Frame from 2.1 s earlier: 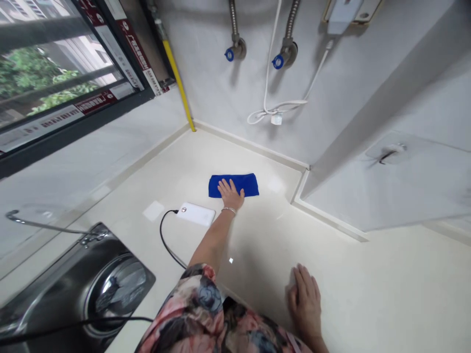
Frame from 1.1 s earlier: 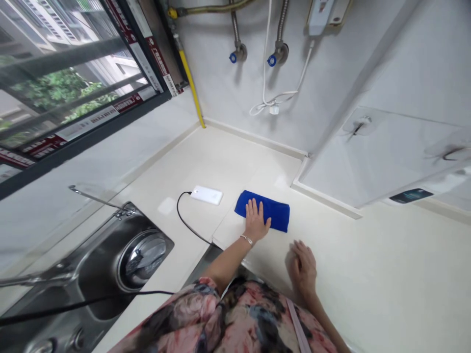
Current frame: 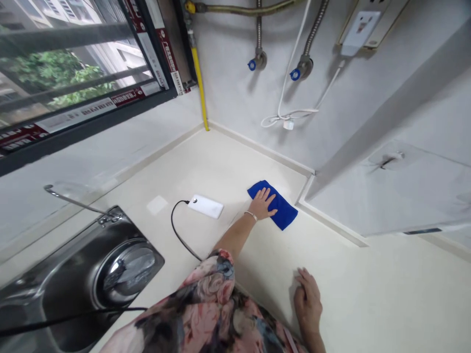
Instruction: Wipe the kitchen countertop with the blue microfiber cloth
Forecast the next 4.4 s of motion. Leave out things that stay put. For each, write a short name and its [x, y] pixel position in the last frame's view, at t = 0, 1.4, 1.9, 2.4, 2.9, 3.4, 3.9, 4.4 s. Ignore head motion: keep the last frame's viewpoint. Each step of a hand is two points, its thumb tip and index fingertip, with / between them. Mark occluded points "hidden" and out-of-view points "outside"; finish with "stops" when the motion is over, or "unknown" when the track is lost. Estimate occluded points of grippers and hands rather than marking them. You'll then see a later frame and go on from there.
blue microfiber cloth: [272, 204] [208, 156] [183, 160] [155, 174] [141, 193] [147, 207] [152, 209] [154, 220]
left hand: [276, 211]/[274, 195] [215, 157]/[207, 152] [191, 160]/[180, 156] [164, 171]/[148, 171] [151, 190]/[130, 194] [154, 203]/[133, 208] [156, 210]/[139, 214] [153, 227]/[143, 222]
right hand: [302, 288]/[296, 280] [302, 292]/[298, 284] [304, 294]/[299, 287] [304, 294]/[302, 289] [301, 287]/[300, 284] stops

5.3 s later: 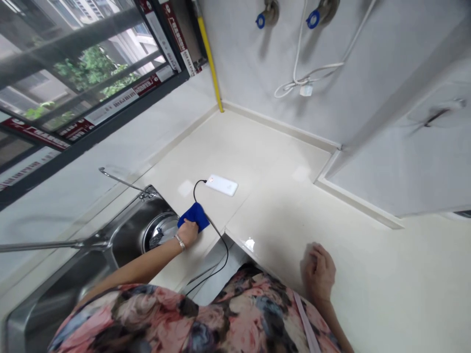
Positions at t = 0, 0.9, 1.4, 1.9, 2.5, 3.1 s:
blue microfiber cloth: hidden [244, 220] [286, 218] [290, 230] [300, 236] [301, 229]
right hand: [314, 260]/[310, 253] [312, 257]/[308, 249] [313, 256]/[309, 244] [312, 254]/[309, 243] [313, 258]/[311, 244] [311, 262]/[308, 251]

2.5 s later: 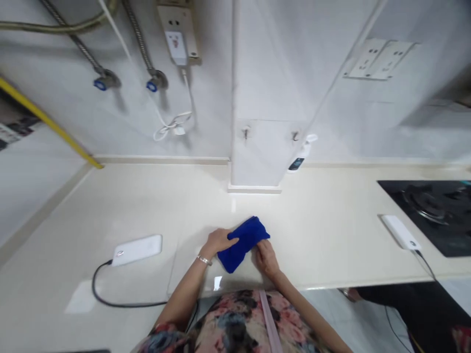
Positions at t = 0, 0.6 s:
left hand: [238, 239]/[233, 238] [232, 225]/[228, 218]

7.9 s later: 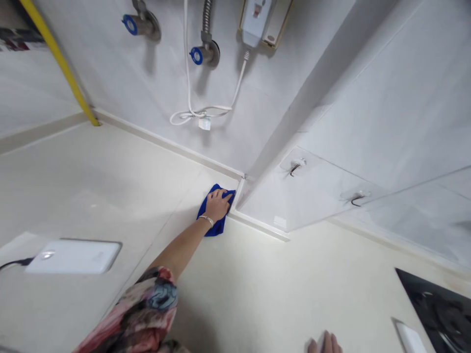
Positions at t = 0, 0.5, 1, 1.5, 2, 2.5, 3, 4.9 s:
blue microfiber cloth: [216, 209] [223, 192] [212, 205] [202, 247] [204, 238] [218, 206] [222, 191] [176, 178]
left hand: [227, 202]/[232, 196] [232, 186]/[236, 181] [222, 198]/[227, 193] [214, 240]/[224, 234] [215, 229]/[223, 218] [227, 199]/[232, 193] [232, 185]/[235, 179] [184, 168]/[181, 160]

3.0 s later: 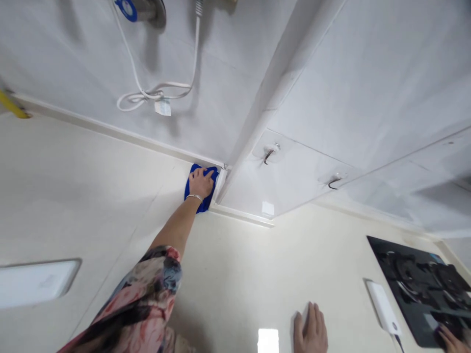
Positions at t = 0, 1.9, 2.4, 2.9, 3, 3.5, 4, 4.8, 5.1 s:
blue microfiber cloth: [201, 186] [147, 176] [140, 176] [190, 196] [190, 203] [192, 235] [218, 253] [267, 246] [272, 241]
left hand: [211, 178]/[214, 172] [155, 165]/[150, 156] [152, 165]/[148, 155] [202, 189]/[205, 180] [204, 197]/[207, 186] [207, 227]/[206, 210] [236, 250]/[240, 232] [284, 251]/[290, 242] [288, 248]/[294, 239]

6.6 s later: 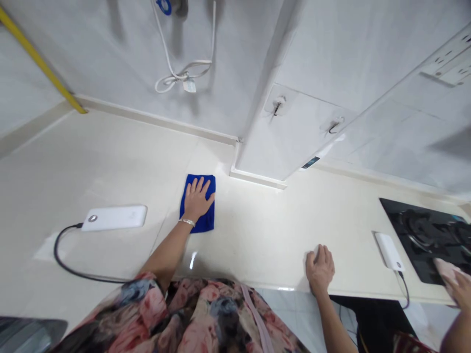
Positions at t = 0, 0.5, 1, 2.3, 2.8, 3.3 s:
blue microfiber cloth: [198, 203] [199, 194] [251, 240] [200, 193] [202, 182] [215, 161]
left hand: [213, 193]/[209, 181] [213, 186]/[205, 173] [269, 243]/[270, 223] [214, 187]/[209, 175] [218, 178]/[216, 166] [228, 158]/[231, 151]

